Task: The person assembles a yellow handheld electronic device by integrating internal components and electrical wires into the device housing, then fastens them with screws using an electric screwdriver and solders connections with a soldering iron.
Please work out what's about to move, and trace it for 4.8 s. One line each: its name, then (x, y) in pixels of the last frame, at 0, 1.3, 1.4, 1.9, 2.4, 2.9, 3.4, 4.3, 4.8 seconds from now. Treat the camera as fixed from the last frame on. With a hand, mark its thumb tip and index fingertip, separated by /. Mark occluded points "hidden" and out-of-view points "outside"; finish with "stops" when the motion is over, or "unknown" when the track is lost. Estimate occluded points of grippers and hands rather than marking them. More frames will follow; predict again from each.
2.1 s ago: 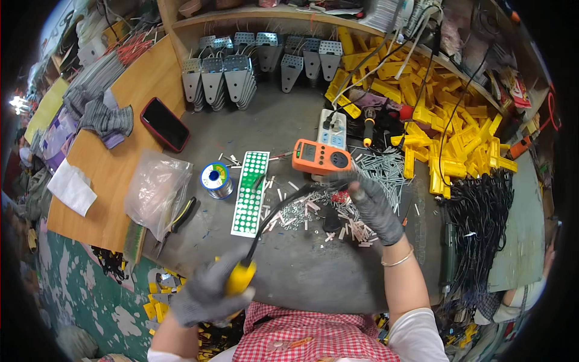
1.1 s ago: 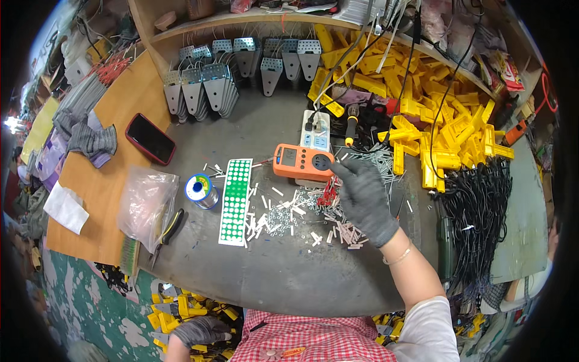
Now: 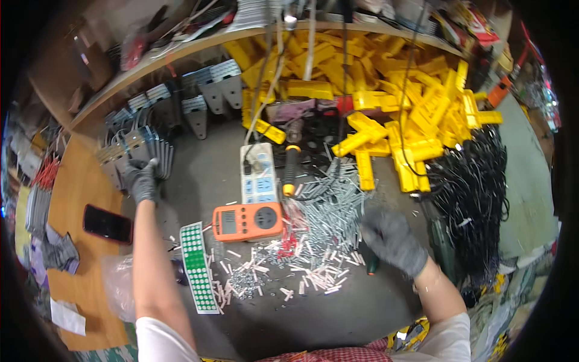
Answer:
triangular metal blade with perforated base and white wires: (138, 156) (295, 341) (300, 342) (292, 346) (291, 355) stops
black spacer plate: hidden (366, 298) (367, 296) (330, 305) hidden hidden hidden (320, 329) (320, 329)
yellow T-shaped housing half: hidden hidden hidden hidden hidden hidden (452, 134) (274, 282) (296, 291)
yellow T-shaped housing half: (410, 163) (410, 163) (410, 163) (410, 163) (409, 152) (359, 193) stops
left hand: (155, 161)/(142, 164) (336, 315)/(339, 303) (338, 313)/(340, 302) (344, 328)/(333, 300) (335, 330)/(333, 307) (328, 327)/(329, 307) (335, 334)/(330, 307) (291, 305)/(279, 282) (301, 304)/(290, 281)
right hand: (363, 231)/(362, 224) (367, 310)/(374, 299) (364, 307)/(373, 295) (332, 317)/(336, 301) (395, 178)/(411, 161) (418, 154)/(426, 139) (439, 145)/(448, 114) (341, 280)/(339, 271) (344, 244)/(344, 238)

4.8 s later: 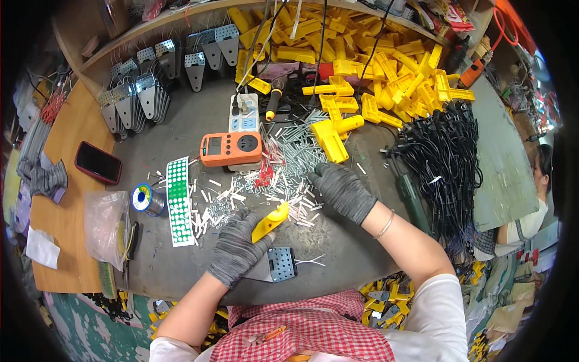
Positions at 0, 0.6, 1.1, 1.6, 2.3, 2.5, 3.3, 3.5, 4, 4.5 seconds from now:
triangular metal blade with perforated base and white wires: (266, 266) (266, 266) (266, 266) (266, 266) (239, 262) stops
yellow T-shaped housing half: (271, 222) (287, 215) (287, 219) (293, 212) (334, 216) (320, 248) (304, 255) (308, 254) (312, 254) (311, 250)
long silver screw: hidden (312, 190) (314, 200) (308, 220) (301, 244) (299, 251) hidden hidden hidden hidden
long silver screw: hidden hidden hidden (302, 221) (302, 260) (302, 269) hidden hidden hidden hidden
dark green electric screwdriver: (412, 201) (412, 201) (412, 201) (412, 201) (412, 201) (412, 201) (412, 201) (412, 201) (412, 201) (397, 223)
left hand: (274, 237)/(265, 211) (285, 236)/(274, 210) (285, 240)/(276, 215) (295, 239)/(281, 218) (302, 282)/(297, 227) (299, 280)/(293, 230) (299, 281)/(299, 238) stops
right hand: (318, 184)/(318, 179) (312, 195)/(312, 187) (318, 202)/(316, 196) (299, 229)/(304, 218) (350, 230)/(350, 216) (339, 260)/(332, 238) (325, 272)/(318, 253) (327, 273)/(323, 254) (358, 235)/(362, 212) (404, 218)/(391, 208)

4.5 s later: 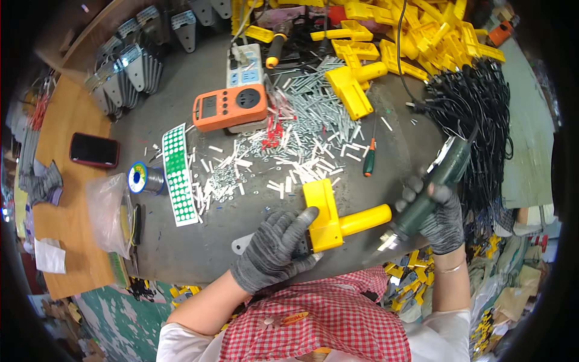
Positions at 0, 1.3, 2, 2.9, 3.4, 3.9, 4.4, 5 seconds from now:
triangular metal blade with perforated base and white wires: (244, 244) (272, 244) (290, 242) (294, 245) (293, 243) (242, 247) (265, 245) (250, 235)
black spacer plate: hidden (304, 237) (302, 240) (302, 240) (302, 240) (300, 239) (298, 239) (288, 238)
yellow T-shaped housing half: (329, 222) (325, 224) (321, 225) (322, 225) (322, 224) (323, 225) (322, 225) (311, 230)
dark green electric screwdriver: (429, 193) (407, 192) (405, 192) (406, 192) (406, 190) (407, 191) (423, 211) (410, 228)
left hand: (315, 256)/(314, 210) (257, 199)/(256, 187) (290, 239)/(289, 225) (289, 237)/(288, 226) (291, 236)/(288, 229) (297, 246)/(298, 236) (232, 201)/(225, 196) (284, 260)/(284, 254)
right hand: (437, 188)/(421, 174) (434, 179)/(423, 161) (436, 182)/(425, 165) (434, 180)/(422, 165) (435, 179)/(423, 165) (436, 177)/(424, 162) (453, 203)/(440, 183) (439, 223)/(430, 205)

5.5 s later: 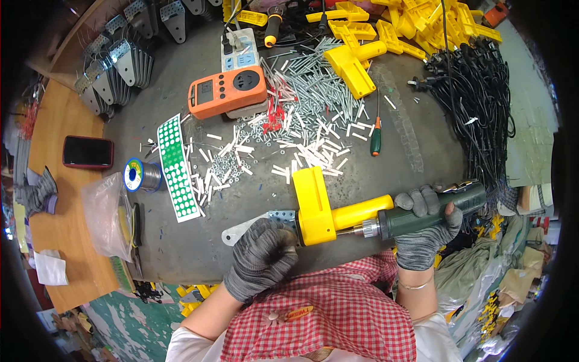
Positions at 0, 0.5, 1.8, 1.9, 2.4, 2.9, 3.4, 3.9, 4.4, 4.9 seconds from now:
triangular metal blade with perforated base and white wires: (256, 224) (256, 222) (254, 223) (253, 224) (266, 218) (265, 216) (275, 235) (289, 239) (285, 245) (283, 247)
black spacer plate: (299, 227) (300, 226) hidden hidden hidden hidden hidden (294, 236) (294, 237) (291, 241)
yellow T-shaped housing half: (323, 215) (325, 214) (317, 213) (317, 213) (313, 216) (318, 211) (317, 224) (330, 235) (327, 240) (326, 241)
dark green electric screwdriver: (423, 214) (425, 214) (425, 205) (429, 184) (405, 93) stops
black power cord with plug: hidden hidden hidden hidden hidden hidden (487, 107) (451, 141) (494, 89) (444, 194)
left hand: (292, 250)/(292, 241) (294, 250)/(292, 241) (294, 249)/(292, 243) (293, 246)/(290, 243) (289, 250)/(283, 239) (291, 248)/(286, 235) (283, 250)/(270, 226) (306, 259)/(289, 234) (302, 260)/(290, 238) (301, 262)/(287, 242)
right hand: (452, 206)/(444, 188) (453, 208)/(444, 186) (447, 203)/(436, 183) (441, 167)/(423, 151) (461, 104)/(460, 103) (486, 110)/(489, 111) (485, 96)/(483, 112) (471, 148)/(456, 146) (524, 133)/(515, 113) (430, 215)/(433, 215)

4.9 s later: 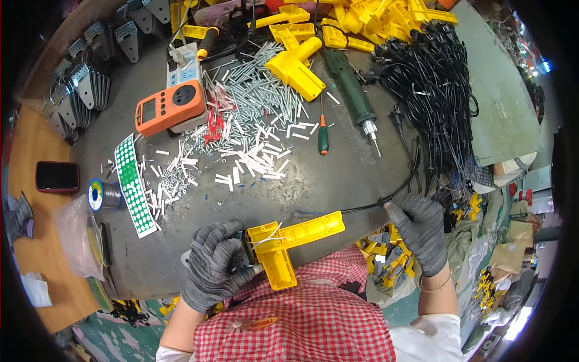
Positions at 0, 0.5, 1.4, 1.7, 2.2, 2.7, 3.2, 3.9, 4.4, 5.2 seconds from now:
triangular metal blade with perforated base and white wires: (237, 253) (229, 263) (179, 258) stops
yellow T-shaped housing half: (280, 245) (268, 256) stops
black power cord with plug: (403, 186) (384, 171) (367, 173) (362, 173) (363, 176) (362, 179) (362, 180) (371, 181) stops
left hand: (258, 267)/(239, 248) (250, 277)/(229, 255) (249, 218)/(247, 200) (246, 223)/(246, 206) (250, 230)/(244, 207) (252, 235)/(249, 217) (251, 232)/(249, 218) (260, 244)/(265, 230) (286, 250)/(286, 230) (257, 235)/(269, 212)
right hand: (390, 209)/(394, 209) (277, 217)/(278, 208) (257, 209)/(256, 202) (257, 209)/(255, 210) (259, 217)/(261, 214) (265, 219)/(265, 212) (263, 225)/(263, 219) (278, 235)/(278, 224) (273, 207)/(271, 200) (274, 210)/(275, 216)

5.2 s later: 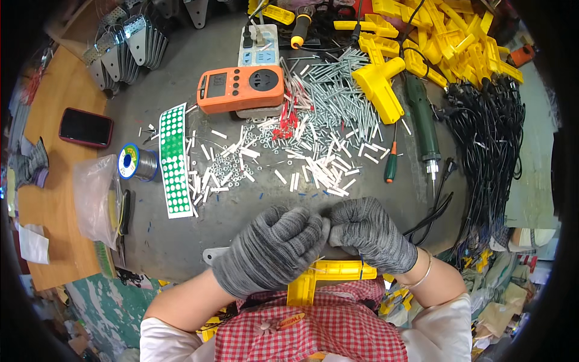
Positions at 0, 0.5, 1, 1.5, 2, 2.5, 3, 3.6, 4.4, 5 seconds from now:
triangular metal blade with perforated base and white wires: (219, 256) (219, 256) (219, 256) (219, 256) (219, 256) (219, 256) (221, 264) (243, 242) stops
yellow T-shaped housing half: (308, 274) (308, 274) (308, 274) (308, 274) (308, 274) (308, 274) (307, 258) (302, 247) stops
black power cord with plug: (427, 220) (424, 218) (426, 219) (427, 218) (434, 221) (430, 228) (434, 229) (436, 223) (430, 201) (423, 203)
left hand: (304, 248)/(323, 228) (315, 235)/(315, 217) (306, 239)/(311, 222) (311, 256)/(324, 239) (323, 250)/(343, 207) (309, 253)/(310, 241) (297, 272)/(295, 261) (284, 181)/(279, 164) (273, 153)/(261, 148) (287, 195)/(288, 188)
right hand: (330, 229)/(327, 234) (324, 229)/(320, 227) (331, 236)/(333, 236) (327, 245)/(316, 231) (341, 241)/(344, 229) (320, 258)/(316, 244) (323, 275)/(324, 261) (334, 217)/(322, 195) (315, 161)/(308, 159) (301, 198)/(304, 195)

